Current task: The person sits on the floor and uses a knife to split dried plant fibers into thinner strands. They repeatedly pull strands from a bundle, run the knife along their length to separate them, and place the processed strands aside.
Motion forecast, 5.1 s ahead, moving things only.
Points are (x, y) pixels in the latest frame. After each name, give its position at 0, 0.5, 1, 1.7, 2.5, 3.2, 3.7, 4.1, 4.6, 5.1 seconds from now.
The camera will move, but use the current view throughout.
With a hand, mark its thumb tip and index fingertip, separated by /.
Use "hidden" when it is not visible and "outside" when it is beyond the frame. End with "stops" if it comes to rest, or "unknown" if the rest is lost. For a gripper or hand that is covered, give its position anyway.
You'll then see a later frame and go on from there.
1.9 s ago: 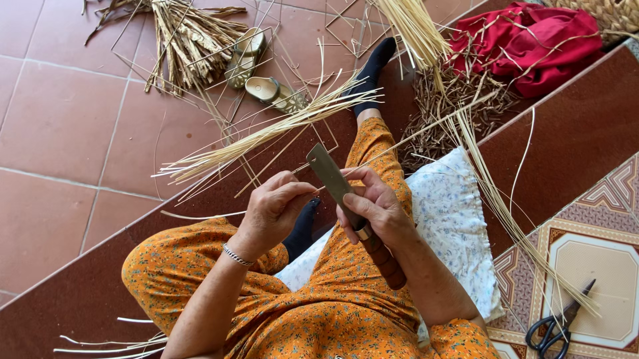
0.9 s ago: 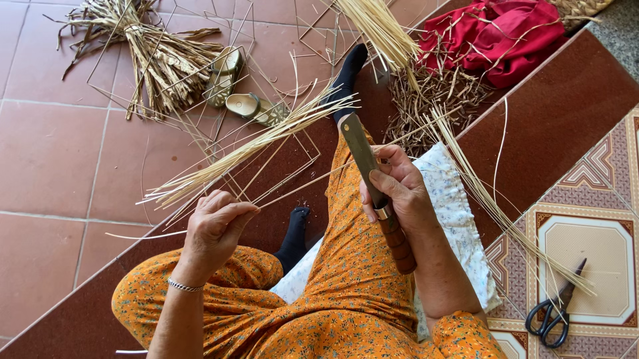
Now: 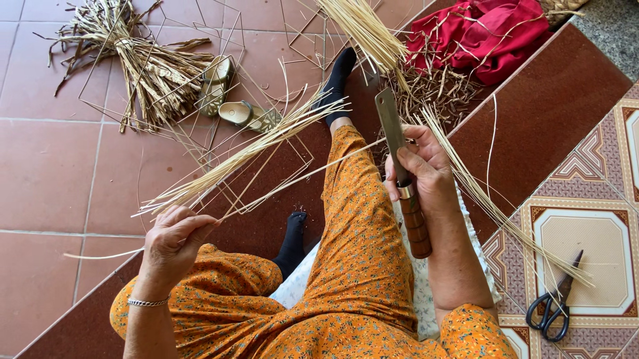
wooden-handled knife: (402, 176) (351, 191) (333, 158) (338, 131) (327, 169) (371, 140) (376, 135) (295, 187) (301, 193) (320, 178)
thin pale fiber strand: (245, 207) (253, 136) (312, 93) (302, 69) (257, 156) (229, 160) (239, 112) (266, 129) (322, 83) (337, 82)
left hand: (214, 227)/(212, 220) (230, 152)/(235, 143) (262, 143)/(260, 135) (255, 132)/(258, 121) (267, 160)/(263, 154) (215, 170)/(211, 169) (189, 153)/(184, 153) (242, 150)/(242, 146) (256, 164)/(254, 154) (257, 175)/(258, 169)
right hand: (400, 151)/(398, 135) (336, 167)/(322, 129) (312, 125)/(299, 99) (312, 94)/(305, 76) (306, 139)/(302, 125) (362, 100)/(357, 81) (367, 92)/(360, 71) (273, 168)/(252, 141) (275, 168)/(265, 153) (298, 148)/(290, 137)

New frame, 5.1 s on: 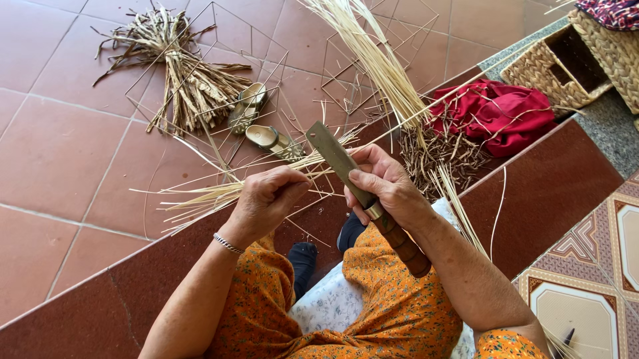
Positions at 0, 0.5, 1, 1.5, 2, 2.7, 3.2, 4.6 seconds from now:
wooden-handled knife: (367, 200) (397, 190) (422, 184) (443, 175) (420, 183) (365, 181) (362, 180) (396, 177)
thin pale fiber strand: (399, 125) (340, 168) (309, 178) (272, 175) (78, 156) (399, 113) (333, 141) (297, 162)
left hand: (306, 188)/(308, 183) (289, 196)/(291, 190) (263, 202)/(265, 196) (238, 196)/(241, 190) (49, 150)/(71, 161) (296, 151)/(306, 156) (285, 153)/(281, 154) (272, 170)/(271, 168)
right hand: (355, 171)/(347, 161) (390, 157)/(387, 148) (420, 151)/(419, 142) (446, 137)/(441, 128) (418, 145)/(407, 127) (356, 146)/(344, 123) (351, 147)/(339, 123) (392, 140)/(385, 130)

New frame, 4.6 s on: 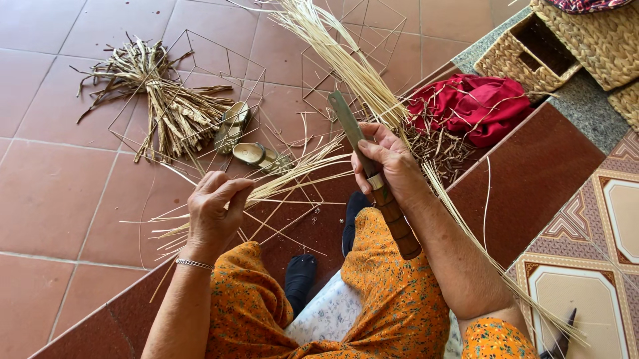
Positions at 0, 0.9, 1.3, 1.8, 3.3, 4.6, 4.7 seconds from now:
wooden-handled knife: (373, 177) (406, 159) (319, 176) (344, 180) (365, 199) (329, 192) (327, 193)
thin pale fiber strand: (275, 175) (212, 177) (254, 161) (444, 213) hidden hidden hidden
thin pale fiber strand: hidden hidden hidden hidden (252, 202) (262, 126) (276, 145)
left hand: (251, 186)/(250, 183) (198, 187)/(195, 183) (257, 162)/(259, 159) (446, 215)/(444, 214) (252, 227)/(248, 229) (257, 138)/(257, 135) (273, 154)/(273, 152)
right hand: (364, 141)/(357, 132) (408, 123)/(400, 111) (314, 150)/(312, 108) (341, 174)/(350, 130) (350, 173)/(345, 146) (311, 165)/(298, 129) (304, 165)/(290, 140)

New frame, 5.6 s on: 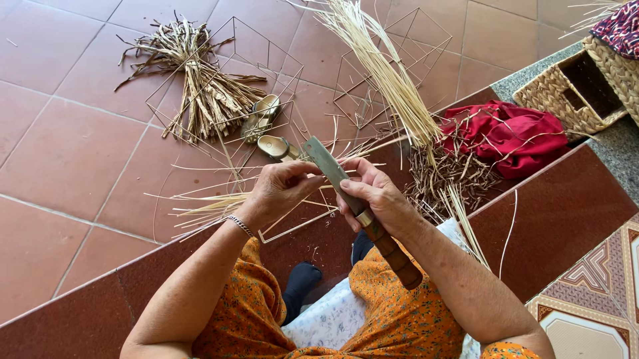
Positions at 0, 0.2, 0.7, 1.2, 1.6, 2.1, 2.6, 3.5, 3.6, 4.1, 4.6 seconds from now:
wooden-handled knife: (361, 212) (363, 214) (386, 203) (412, 192) (395, 201) (403, 197) (412, 191) (449, 176) (437, 180) (370, 215) (396, 201)
thin pale fiber strand: (334, 173) (338, 170) (340, 176) (332, 179) (331, 180) (326, 180) (318, 185) (285, 149) (297, 151) (353, 166) (311, 192)
left hand: (319, 183)/(321, 174) (322, 178)/(322, 170) (321, 187)/(322, 181) (300, 188)/(304, 186) (313, 188)/(317, 184) (301, 190)/(304, 186) (293, 195)/(294, 192) (281, 156)/(285, 158) (291, 160)/(297, 160) (326, 183)/(335, 185) (318, 192)/(323, 194)
right hand: (344, 180)/(335, 170) (346, 182)/(337, 171) (376, 169)/(370, 161) (409, 155)/(403, 148) (388, 164)/(384, 158) (398, 163)/(394, 154) (407, 155)/(404, 149) (462, 149)/(475, 123) (443, 157)/(452, 124) (352, 185)/(345, 177) (386, 167)/(382, 161)

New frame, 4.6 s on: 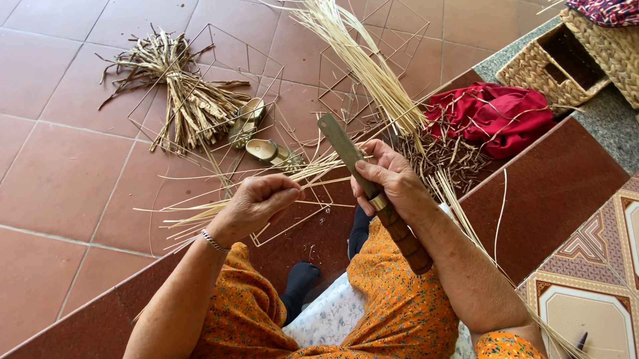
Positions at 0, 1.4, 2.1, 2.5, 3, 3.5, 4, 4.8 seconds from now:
wooden-handled knife: (374, 194) (465, 150) (345, 205) (364, 193) (399, 173) (349, 198) (382, 178) (375, 180)
thin pale fiber strand: (290, 194) (215, 166) (318, 141) (327, 142) (214, 114) (194, 147) (270, 132) (310, 132)
left hand: (297, 193)/(303, 195) (209, 173)/(215, 174) (295, 172)/(297, 167) (297, 177)/(297, 173) (220, 117)/(219, 118) (245, 139)/(246, 139) (229, 131)/(238, 130) (249, 140)/(267, 136)
right hand: (361, 162)/(357, 156) (481, 106)/(472, 102) (324, 174)/(314, 148) (348, 161)/(337, 133) (393, 132)/(386, 102) (333, 168)/(316, 137) (373, 142)/(359, 112) (370, 145)/(359, 125)

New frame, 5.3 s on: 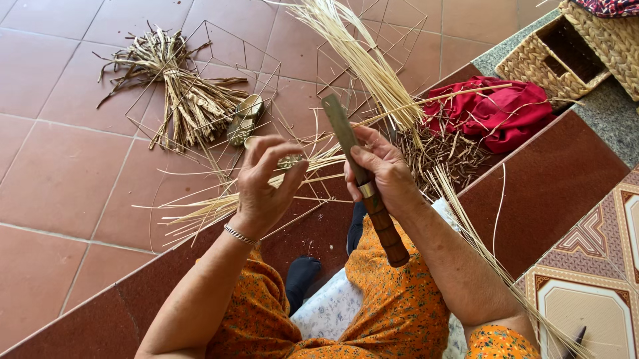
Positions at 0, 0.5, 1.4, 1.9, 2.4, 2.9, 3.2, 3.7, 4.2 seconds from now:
wooden-handled knife: (364, 182) (364, 189) (385, 179) (404, 169) (397, 174) (371, 187) (384, 178) (387, 179) (440, 163)
thin pale fiber strand: (324, 140) (301, 167) (265, 180) (241, 186) (249, 171) (276, 183) (277, 180) (269, 184) (250, 163)
left hand: (303, 163)/(295, 152) (302, 169)/(300, 166) (278, 178)/(279, 173) (261, 177)/(262, 174) (261, 167)/(261, 164) (289, 183)/(290, 177) (287, 182)/(287, 178) (281, 182)/(280, 178) (260, 162)/(262, 161)
right hand: (356, 149)/(344, 127) (352, 156)/(347, 148) (378, 145)/(375, 139) (400, 132)/(396, 126) (396, 139)/(387, 123) (360, 156)/(354, 149) (375, 145)/(368, 143) (378, 145)/(373, 135) (452, 120)/(445, 106)

